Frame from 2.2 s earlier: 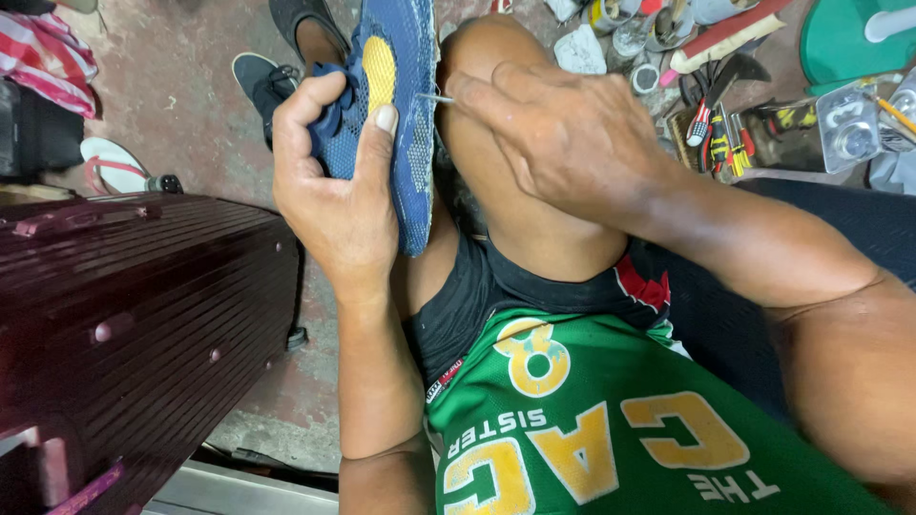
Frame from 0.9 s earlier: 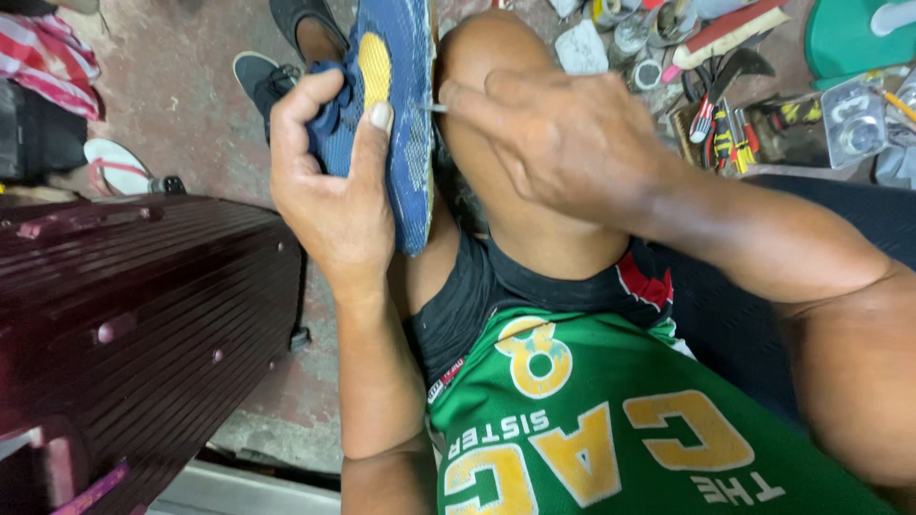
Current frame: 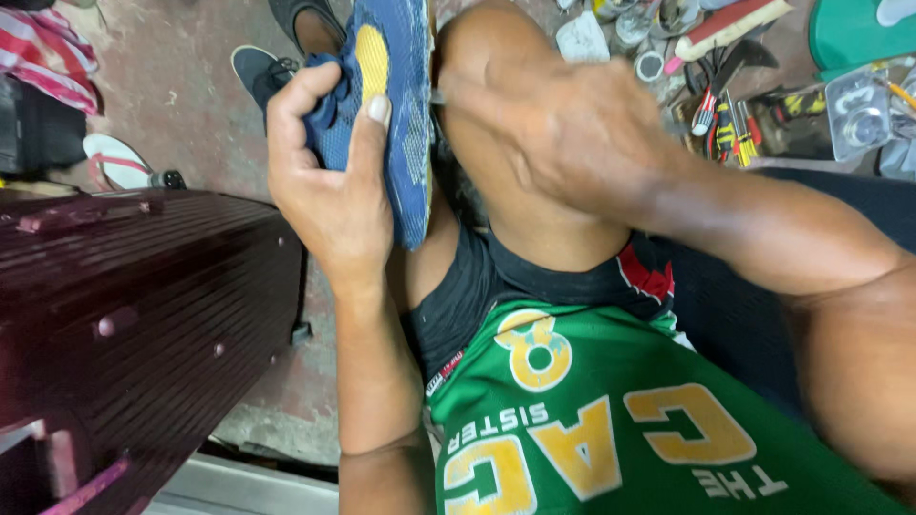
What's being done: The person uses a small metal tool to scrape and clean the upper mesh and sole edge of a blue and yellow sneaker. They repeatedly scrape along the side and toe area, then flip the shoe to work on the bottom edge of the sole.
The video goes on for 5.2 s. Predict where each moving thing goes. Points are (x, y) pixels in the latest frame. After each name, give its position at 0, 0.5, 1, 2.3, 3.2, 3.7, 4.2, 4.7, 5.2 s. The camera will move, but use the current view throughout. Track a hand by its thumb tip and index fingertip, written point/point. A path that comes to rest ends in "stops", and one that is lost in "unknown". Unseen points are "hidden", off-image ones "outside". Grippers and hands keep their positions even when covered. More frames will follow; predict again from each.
blue sneaker with yellow swoosh: (381, 86) (329, 131) (343, 142) (320, 158) (301, 202) (297, 207) (305, 196) (302, 201) (298, 206)
small metal scraping blade: (439, 97) (453, 131) (428, 170) (401, 174) (376, 191) (372, 198) (365, 200) (363, 204) (361, 207)
left hand: (373, 109)/(333, 80) (303, 178)/(263, 153) (329, 193)/(291, 193) (298, 212)/(271, 188) (274, 232)/(210, 184) (274, 226)/(207, 176) (273, 232)/(217, 187) (270, 233)/(212, 184) (273, 231)/(209, 173)
right hand: (496, 140)/(444, 94) (413, 188)/(417, 122) (386, 233)/(407, 172) (373, 209)/(381, 189) (392, 195)/(417, 168) (386, 202)/(419, 177) (384, 207)/(412, 174) (374, 210)/(418, 182) (373, 208)/(413, 176)

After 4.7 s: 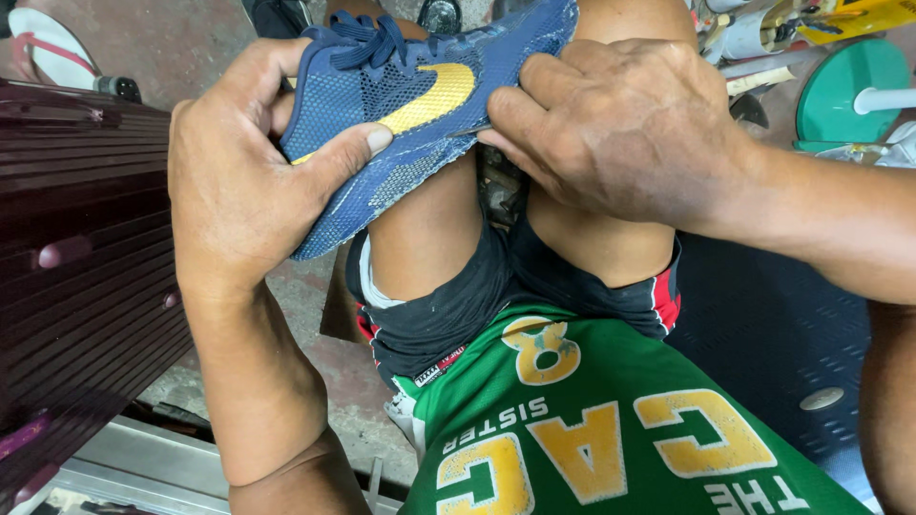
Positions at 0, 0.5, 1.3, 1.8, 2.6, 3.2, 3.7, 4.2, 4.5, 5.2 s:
small metal scraping blade: (477, 130) (477, 131) (474, 130) (472, 130) (461, 136) (455, 139) (450, 142) (450, 138) (462, 137) (442, 144)
left hand: (375, 134)/(330, 67) (382, 132)/(342, 51) (386, 132)/(337, 57) (388, 132)/(340, 52) (383, 134)/(342, 46) (387, 136)/(347, 49) (387, 140)/(341, 52) (396, 132)/(347, 59) (391, 135)/(351, 56) (395, 141)/(349, 61)
right hand: (485, 140)/(541, 121) (487, 136)/(542, 112) (485, 134)/(544, 114) (484, 130)/(538, 110) (481, 138)/(533, 114) (474, 136)/(531, 115) (504, 109)/(526, 107) (485, 103)/(518, 98) (512, 100)/(520, 95) (490, 113)/(516, 104)

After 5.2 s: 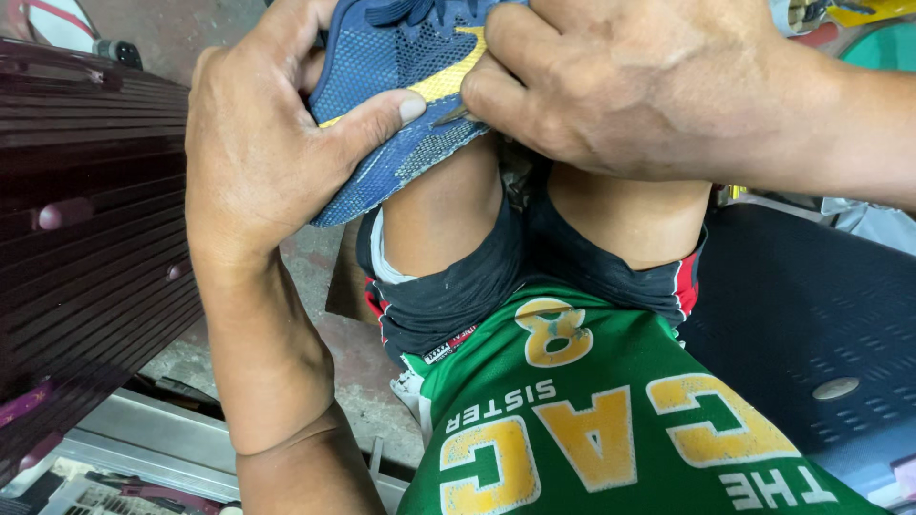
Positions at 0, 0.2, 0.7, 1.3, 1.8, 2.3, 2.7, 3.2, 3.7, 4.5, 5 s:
blue sneaker with yellow swoosh: (435, 74) (432, 75) (435, 73) (440, 73) (445, 75) (449, 74) (435, 74) (426, 62) (406, 47) (413, 57) (415, 62)
small metal scraping blade: (454, 116) (448, 119) (457, 113) (461, 113) (471, 110) (478, 112) (557, 1) (549, 9) (524, 13) (537, 8) (536, 13)
left hand: (404, 114)/(357, 28) (408, 112)/(363, 16) (408, 109)/(366, 7) (410, 106)/(367, 26) (412, 108)/(371, 7) (406, 110)/(371, 12) (396, 104)/(317, 23) (425, 128)/(406, 105) (427, 97)/(401, 96) (420, 120)/(393, 115) (431, 146)/(390, 112)
right hand: (505, 83)/(532, 72) (510, 89)/(528, 75) (549, 64)/(526, 42) (513, 63)/(519, 53) (514, 72)/(550, 62) (533, 79)/(552, 69) (558, 104)/outside (534, 79)/outside (515, 80)/outside (521, 81)/outside (524, 83)/outside

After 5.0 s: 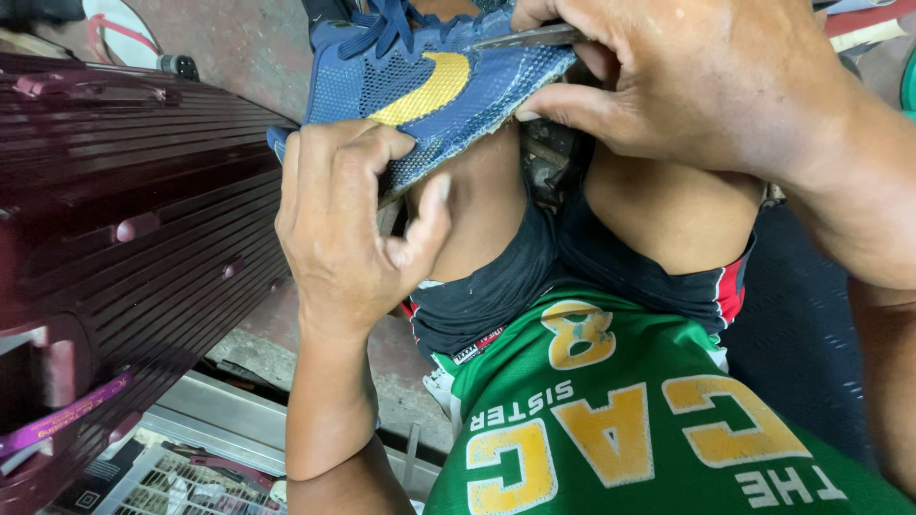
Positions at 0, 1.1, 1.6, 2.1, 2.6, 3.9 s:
small metal scraping blade: (544, 36) (539, 41) (546, 44) (540, 46) (538, 58) (542, 51)
left hand: (439, 170)/(396, 143) (410, 155)/(397, 168) (439, 150)/(406, 145) (416, 133)/(392, 142) (401, 160)/(386, 159) (427, 149)/(403, 131)
right hand: (533, 103)/(536, 18) (528, 107)/(531, 21) (535, 108)/(538, 27) (533, 114)/(536, 30) (538, 121)/(538, 34) (535, 112)/(535, 22)

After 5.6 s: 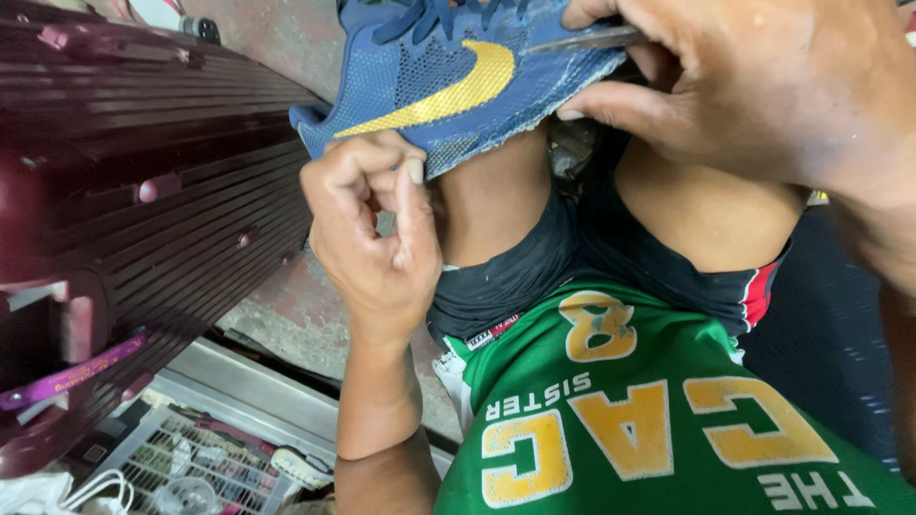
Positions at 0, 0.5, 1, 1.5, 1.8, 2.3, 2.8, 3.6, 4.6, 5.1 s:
blue sneaker with yellow swoosh: (461, 86) (463, 86) (452, 74) (452, 80) (460, 83) (442, 89) (448, 85) (458, 86) (465, 86) (444, 84)
small metal scraping blade: (604, 37) (599, 38) (593, 39) (601, 41) (641, 8) (611, 35) (611, 73) (639, 78) (651, 54) (629, 68)
left hand: (415, 160)/(386, 163) (393, 160)/(394, 152) (420, 134)/(405, 141) (403, 149)/(389, 164) (276, 195)/(302, 209) (422, 157)/(385, 157) (412, 138)/(391, 146) (389, 155)/(378, 161) (379, 185)/(359, 175) (398, 145)/(376, 154)

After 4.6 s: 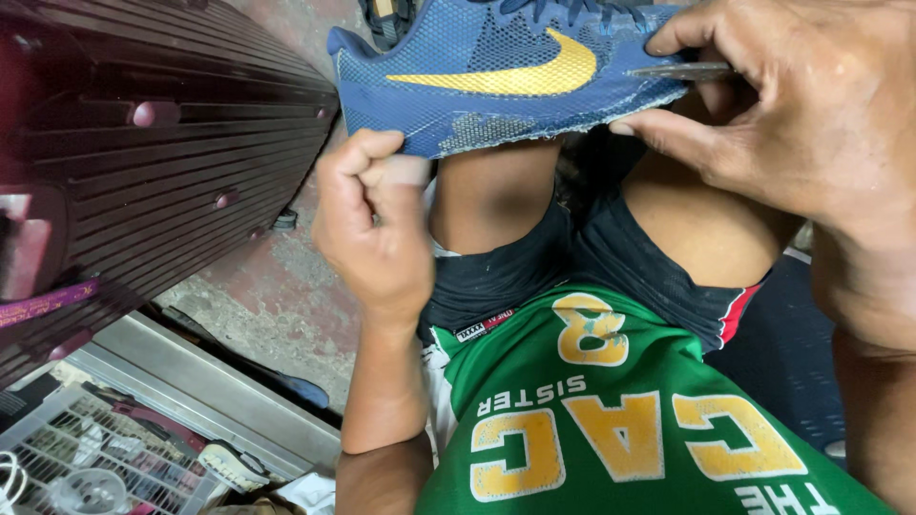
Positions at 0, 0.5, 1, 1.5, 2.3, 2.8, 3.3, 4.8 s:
blue sneaker with yellow swoosh: (515, 74) (501, 67) (503, 66) (518, 71) (515, 63) (524, 61) (524, 55) (537, 65)
small metal scraping blade: (701, 72) (680, 80) (681, 84) (702, 73) (695, 63) (721, 75) (729, 62) (731, 37)
left hand: (413, 159)/(395, 145) (439, 121)/(419, 126) (410, 124)/(402, 131) (411, 133)/(392, 129) (398, 158)/(385, 149) (379, 161)/(362, 154) (437, 135)/(422, 103) (427, 153)/(440, 137)
right hand: (632, 111)/(673, 49) (620, 115)/(665, 63) (612, 121)/(667, 63) (628, 117)/(669, 48) (634, 108)/(672, 46) (642, 112)/(686, 58) (652, 108)/(690, 44) (653, 109)/(689, 35)

